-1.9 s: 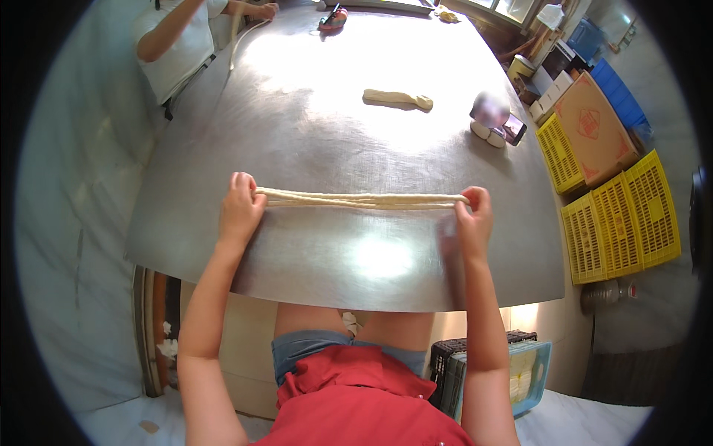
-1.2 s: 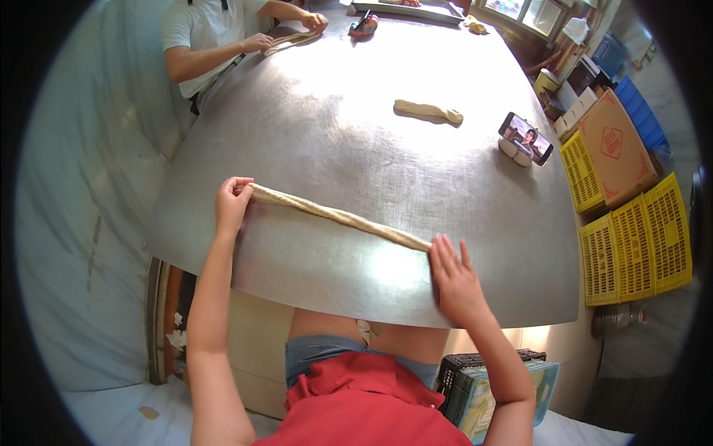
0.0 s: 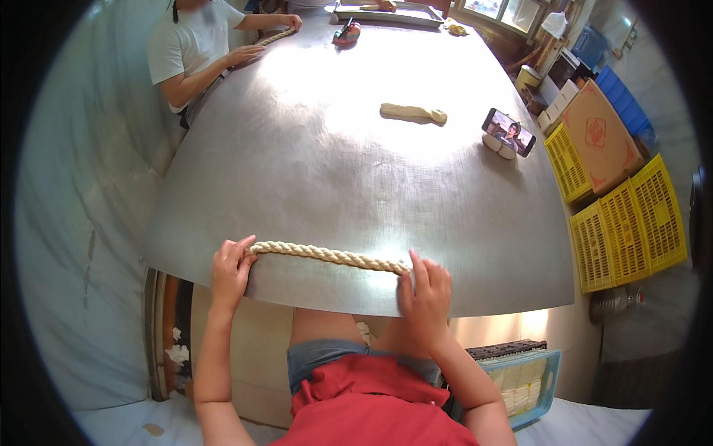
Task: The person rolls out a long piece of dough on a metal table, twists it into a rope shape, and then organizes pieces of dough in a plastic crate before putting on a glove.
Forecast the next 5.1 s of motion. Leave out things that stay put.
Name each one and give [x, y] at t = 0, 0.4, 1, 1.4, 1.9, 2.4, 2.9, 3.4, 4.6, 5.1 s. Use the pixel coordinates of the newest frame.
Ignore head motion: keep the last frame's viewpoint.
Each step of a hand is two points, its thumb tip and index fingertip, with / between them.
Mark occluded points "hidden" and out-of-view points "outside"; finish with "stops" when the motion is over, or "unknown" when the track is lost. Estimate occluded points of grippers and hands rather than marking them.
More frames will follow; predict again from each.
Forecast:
twisted dough rope: [331, 255] [398, 300] [434, 273] [438, 274] [433, 267] hidden hidden hidden hidden hidden
light blue plastic crate: [524, 388] [524, 388] [524, 388] [524, 388] [524, 388] [524, 388] [524, 388] [524, 388] [535, 398] [530, 400]
plastic-wrapped dough log: hidden hidden hidden hidden hidden hidden hidden [477, 403] [465, 401] [461, 399]
oily clear plastic sheet: hidden hidden hidden hidden hidden hidden hidden [534, 415] [558, 398] [549, 404]
left hand: [250, 258]/[253, 244] [299, 309]/[305, 293] [410, 286]/[429, 257] [424, 284]/[448, 259] [401, 281]/[404, 258] [322, 108]/[338, 101] [386, 246]/[400, 240] [468, 318]/[482, 321] [546, 367]/[552, 365] [540, 376]/[541, 368]
right hand: [406, 282]/[406, 262] [482, 295]/[486, 290] [420, 282]/[425, 268] [452, 283]/[457, 263] [451, 285]/[460, 263] [511, 118]/[499, 103] [517, 333]/[525, 323] [423, 426]/[426, 423] [432, 411]/[426, 404] [427, 405]/[422, 400]

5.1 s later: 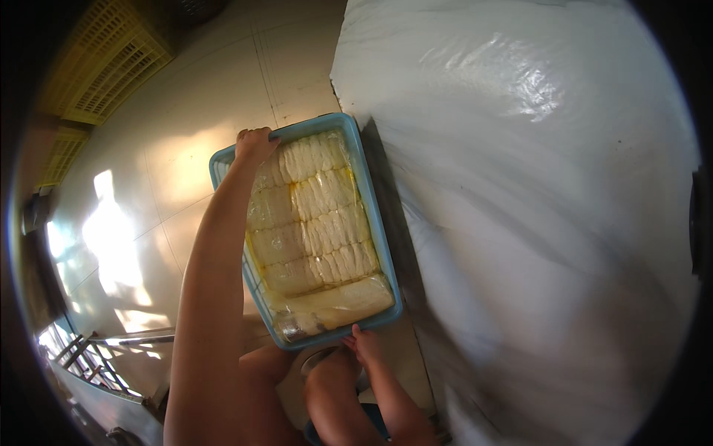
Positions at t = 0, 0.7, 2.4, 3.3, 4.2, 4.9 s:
light blue plastic crate: [310, 232] [258, 383] outside outside outside outside
slab of dough strips: [309, 217] [245, 386] outside outside outside outside
plastic-wrapped dough log: [334, 307] [396, 364] outside outside stops
oily clear plastic sheet: [309, 217] outside hidden hidden hidden hidden
left hand: [280, 140]/[268, 138] [158, 417]/[148, 405] outside [216, 434]/[220, 429] [193, 429]/[201, 425] [187, 438]/[191, 433]
right hand: [354, 325]/[349, 325] [426, 317]/[420, 321] [155, 439]/[157, 433] [152, 435]/[152, 425] [149, 430]/[150, 421] [153, 436]/[155, 427]

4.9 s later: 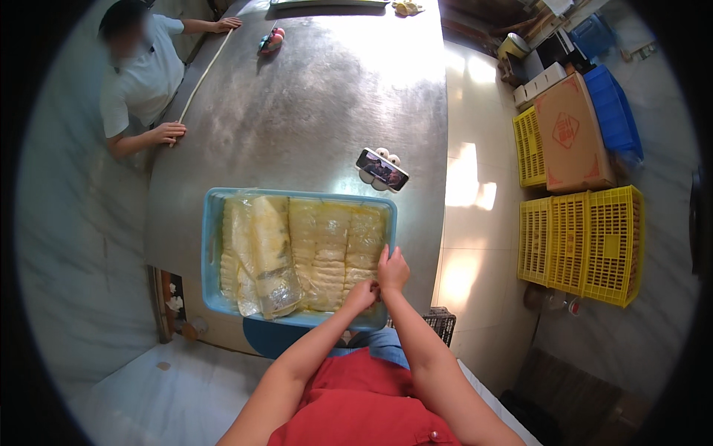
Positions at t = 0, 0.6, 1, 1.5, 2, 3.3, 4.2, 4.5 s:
plastic-wrapped dough log: [269, 254] [269, 254] [269, 254] [263, 246] [260, 257] [267, 259] [243, 262] [253, 254]
oily clear plastic sheet: [321, 256] [300, 248] [260, 248] [256, 247] [244, 252] [257, 256] [238, 264] [246, 256]
left hand: [378, 288]/[379, 291] [280, 275]/[275, 277] [248, 286]/[246, 280] [289, 275]/[250, 250] [255, 271]/[259, 267] [261, 273]/[255, 267] [250, 279]/[249, 271] [279, 271]/[239, 280]

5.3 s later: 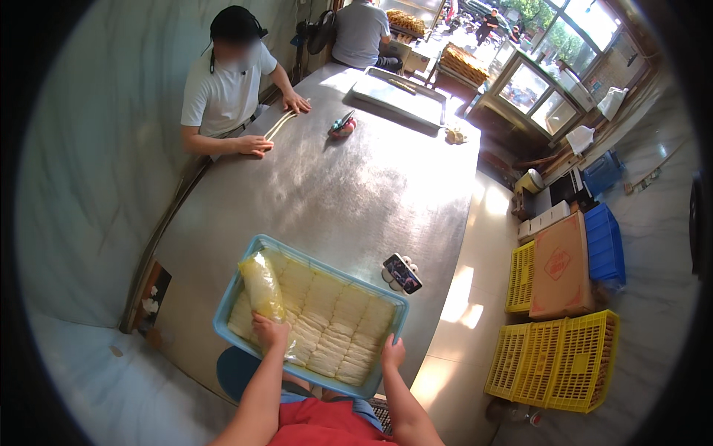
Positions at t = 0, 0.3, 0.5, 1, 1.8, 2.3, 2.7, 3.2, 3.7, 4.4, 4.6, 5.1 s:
light blue plastic crate: [312, 317] [316, 319] [325, 319] [325, 328] [318, 327] [342, 211] [332, 197] [356, 187] [357, 189] [355, 190] [355, 189] [383, 170]
slab of dough strips: [316, 317] [322, 319] [325, 320] [323, 328] [317, 326] [318, 229] hidden hidden hidden [344, 203] stops
plastic-wrapped dough log: [267, 299] [262, 300] [224, 277] [184, 237] [199, 245] stops
oily clear plastic sheet: [267, 299] [262, 294] [222, 272] [184, 237] [199, 245] stops
left hand: [284, 325]/[253, 314] [260, 329]/[259, 318] [226, 313]/[231, 307] [178, 261]/[170, 248] [237, 347]/[241, 347] [288, 288]/[302, 290] [255, 217]/[276, 218] [299, 211]/[307, 212] [335, 225]/[344, 212] [263, 208]/[280, 210] [275, 195]/[289, 196] [314, 167]/[326, 167]
right hand: [390, 334]/[390, 343] [392, 333]/[385, 344] [395, 334]/[387, 346] [405, 340]/[400, 352] [399, 341]/[398, 354] [312, 193]/[329, 191] [297, 252]/[300, 239] [378, 240]/[369, 238] [382, 232]/[368, 232] [379, 243]/[367, 240] [377, 251]/[366, 246] [413, 222]/[404, 213]

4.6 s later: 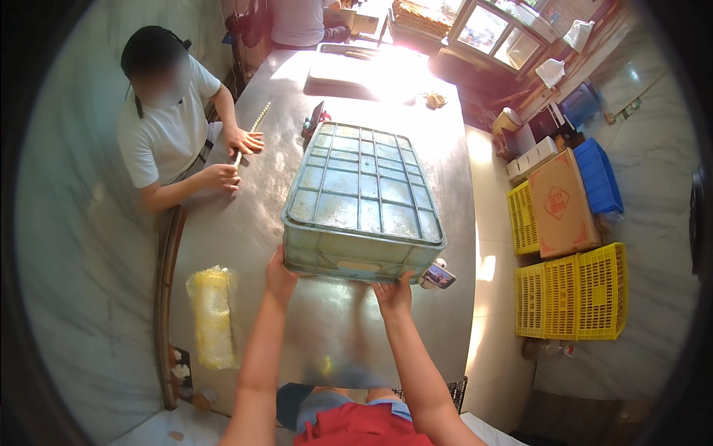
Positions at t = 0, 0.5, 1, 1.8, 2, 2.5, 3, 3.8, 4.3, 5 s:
light blue plastic crate: [362, 201] [387, 170] [416, 158] [382, 302] [399, 334] [563, 339] [477, 402] [439, 412] stops
left hand: [279, 244]/[294, 237] [312, 195]/[325, 190] [364, 150]/[379, 146] [457, 431]/[432, 397] outside/[469, 443] outside [412, 378]/[414, 370] [339, 374]/[338, 368] [237, 363]/[202, 355] [220, 345]/[198, 336]
right hand: [412, 268]/[395, 261] [437, 223]/[423, 213] [446, 223]/[442, 209] [389, 408]/[441, 379] [429, 420]/[466, 393] [498, 423]/[501, 415] [457, 425]/[446, 419] [401, 430]/[397, 428] [422, 414]/[419, 409] [416, 389]/[413, 386]

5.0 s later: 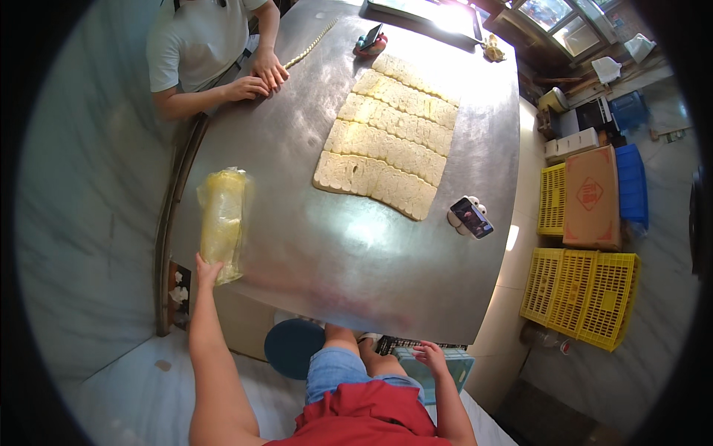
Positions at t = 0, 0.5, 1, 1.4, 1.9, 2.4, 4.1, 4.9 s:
plastic-wrapped dough log: [224, 225] [383, 268] [461, 394] [433, 384] [433, 384] [433, 384] hidden hidden
oily clear plastic sheet: [224, 225] [383, 268] [459, 392] [432, 383] [432, 383] hidden hidden hidden
left hand: [222, 263]/[200, 250] [360, 326]/[351, 298] [450, 423]/[461, 393] [385, 334]/[382, 321] [304, 287]/[303, 290] [381, 285]/[378, 280] [504, 174]/[497, 170] [477, 88]/[470, 90]
right hand: [423, 345]/[420, 341] [399, 339]/[405, 321] [453, 419]/[453, 410] [375, 419]/[370, 416] [415, 401]/[411, 399] [467, 378]/[461, 378] [548, 262]/[545, 264] [558, 95]/[557, 98]

